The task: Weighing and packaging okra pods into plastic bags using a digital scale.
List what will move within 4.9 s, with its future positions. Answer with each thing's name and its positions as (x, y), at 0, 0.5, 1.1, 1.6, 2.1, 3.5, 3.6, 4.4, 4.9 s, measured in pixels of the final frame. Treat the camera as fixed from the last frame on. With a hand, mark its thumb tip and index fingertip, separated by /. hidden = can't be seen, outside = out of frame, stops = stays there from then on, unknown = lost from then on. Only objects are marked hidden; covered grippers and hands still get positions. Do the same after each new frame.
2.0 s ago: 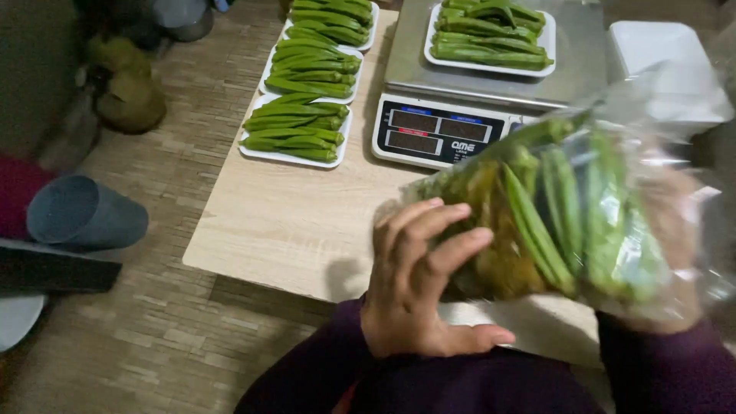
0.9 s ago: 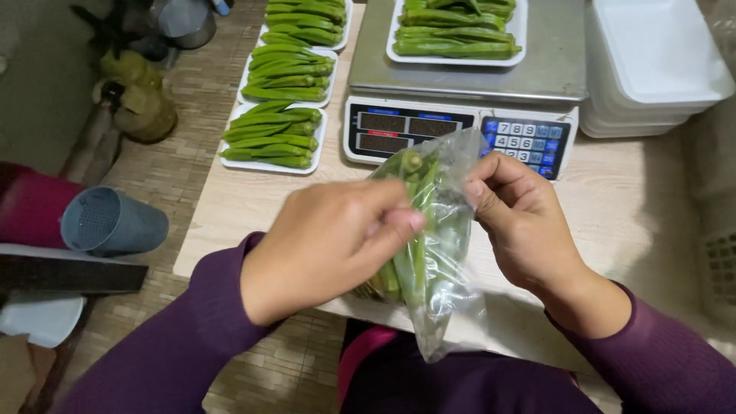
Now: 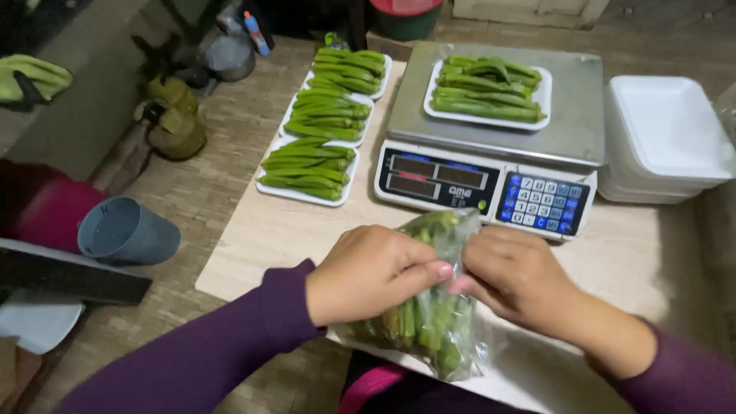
clear plastic bag of okra: (423, 301) (446, 321) (449, 300) (436, 330) (438, 325) (512, 306) (509, 308) (490, 301) (491, 295)
left hand: (448, 262)/(434, 287) (468, 293)/(440, 306) (487, 267)/(483, 265) (496, 361)/(475, 316) (478, 325)/(460, 293) (482, 358)/(493, 282) (478, 380)/(489, 296) (431, 306)/(419, 221) (427, 179)/(410, 130)
right hand: (448, 278)/(466, 279) (502, 321)/(502, 319) (501, 278)/(497, 275) (497, 323)/(497, 330) (539, 308)/(532, 316) (597, 318)/(589, 304) (607, 318)/(600, 304) (590, 315)/(592, 306) (571, 309)/(586, 282)

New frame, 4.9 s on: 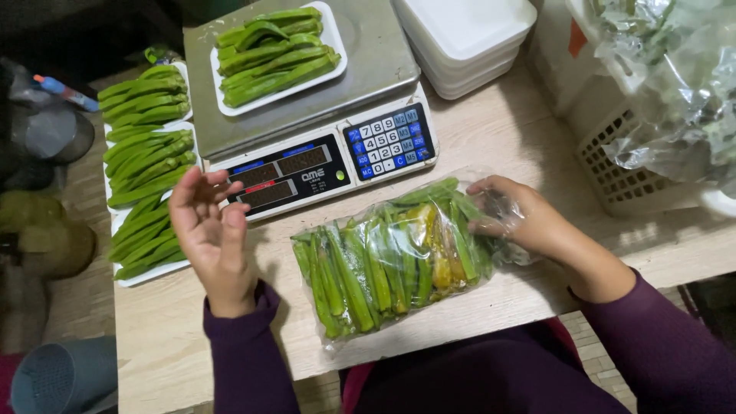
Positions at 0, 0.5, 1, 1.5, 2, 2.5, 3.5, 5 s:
long okra pod: hidden (542, 194) (387, 102) (289, 114) (275, 168) (210, 160) (164, 165) (280, 37)
dark green okra pod: hidden hidden hidden (304, 69) (275, 134) (241, 55) (279, 64) hidden
left hand: (240, 211)/(195, 168) (216, 204)/(195, 181) (229, 205)/(206, 182) (254, 195)/(238, 177) (291, 197)/(293, 195) (228, 193)/(242, 199) (189, 203)/(209, 195) (223, 199)/(234, 184)
right hand: (466, 229)/(470, 194) (536, 211)/(532, 184) (409, 108)/(417, 53) (293, 75)/(298, 59) (273, 139)/(271, 115) (256, 70)/(228, 37) (261, 4)/outside (300, 38)/(291, 25)

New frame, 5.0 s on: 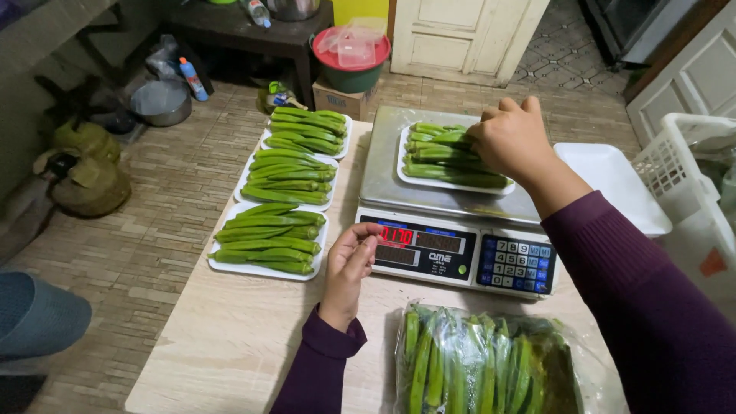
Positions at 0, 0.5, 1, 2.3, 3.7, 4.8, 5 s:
green okra pod: hidden hidden hidden (596, 392) (476, 150) (470, 144) (470, 144)
left hand: (371, 238)/(379, 229) (363, 239)/(370, 229) (362, 241)/(366, 232) (363, 240)/(364, 233) (379, 241)/(384, 234) (369, 240)/(374, 232) (369, 238)/(374, 232)
right hand: (475, 150)/(475, 139) (526, 166)/(526, 154) (637, 377)/(629, 369) (609, 400)/(615, 374) (497, 156)/(483, 142) (532, 138)/(527, 119) (533, 136)/(527, 119)

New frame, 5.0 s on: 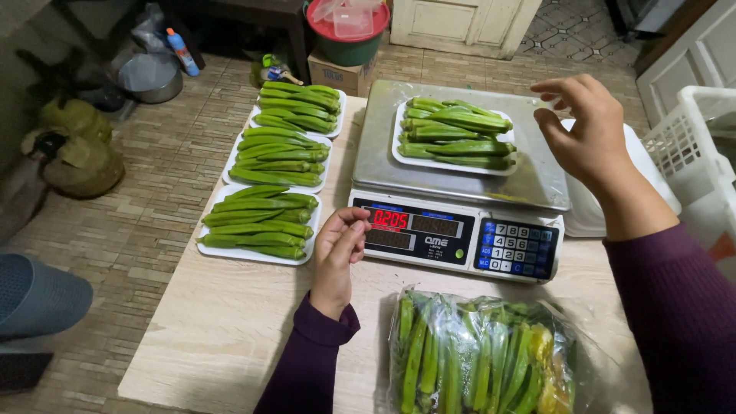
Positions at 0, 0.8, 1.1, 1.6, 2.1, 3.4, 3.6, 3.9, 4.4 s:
small okra pod: hidden hidden hidden hidden (465, 103) (466, 82) (467, 64) (500, 43) (669, 375)
right hand: (541, 111)/(536, 91) (533, 116)/(527, 95) (531, 118)/(522, 102) (502, 115)/(504, 90) (468, 101)/(461, 100) (478, 80)/(476, 82) (483, 61)/(478, 59) (519, 58)/(519, 53) (700, 396)/(690, 374)

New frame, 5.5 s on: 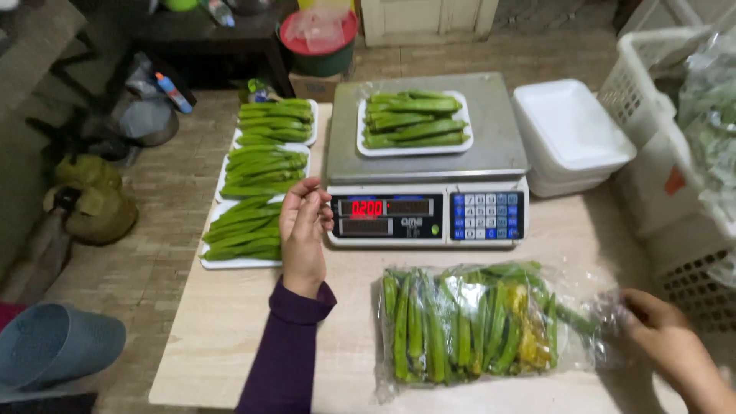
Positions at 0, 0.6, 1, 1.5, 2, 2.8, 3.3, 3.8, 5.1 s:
white foam tray of okra: (414, 122) (417, 123) (402, 126) (268, 239) (233, 325) (236, 307) (235, 308) stops
empty white foam tray: (573, 124) (573, 124) (573, 124) hidden hidden hidden hidden hidden (578, 100)
left hand: (314, 197)/(316, 184) (353, 92)/(359, 100) (335, 94)/(340, 112) (129, 241)/(176, 240) (105, 337)/(149, 330) (121, 308)/(160, 306) (249, 357)/(161, 312) (242, 348)/(152, 311) (209, 346)/(142, 330)
right hand: (622, 317)/(608, 303) (478, 130)/(472, 124) (466, 136)/(464, 127) (348, 238)/(345, 227) (312, 336)/(302, 314) (304, 323)/(302, 299) (314, 276)/(314, 246) (309, 282)/(309, 245) (609, 117)/(617, 117)

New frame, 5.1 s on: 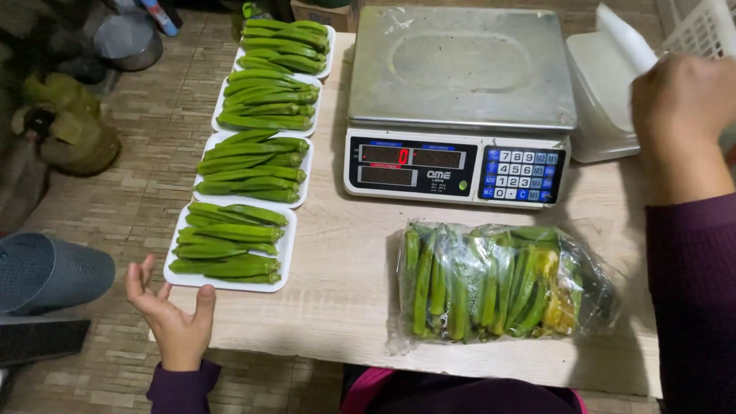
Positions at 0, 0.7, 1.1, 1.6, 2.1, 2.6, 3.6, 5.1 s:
clear plastic bag of okra: (500, 283) (500, 283) (500, 283) (500, 283) (500, 283) (494, 282) (488, 276) (435, 268)
empty white foam tray: (627, 52) (460, 57) stops
slender okra pod: hidden hidden hidden hidden (519, 234) (527, 232) (526, 227) (593, 278)
left hand: (207, 286)/(135, 266) (179, 293)/(121, 276) unknown
right hand: (658, 75)/(665, 76) (613, 142)/(614, 122) (629, 299)/(627, 282) (576, 274)/(555, 252) (560, 247)/(552, 230) (564, 235)/(563, 220) (559, 240)/(559, 227) (598, 260)/(594, 262)

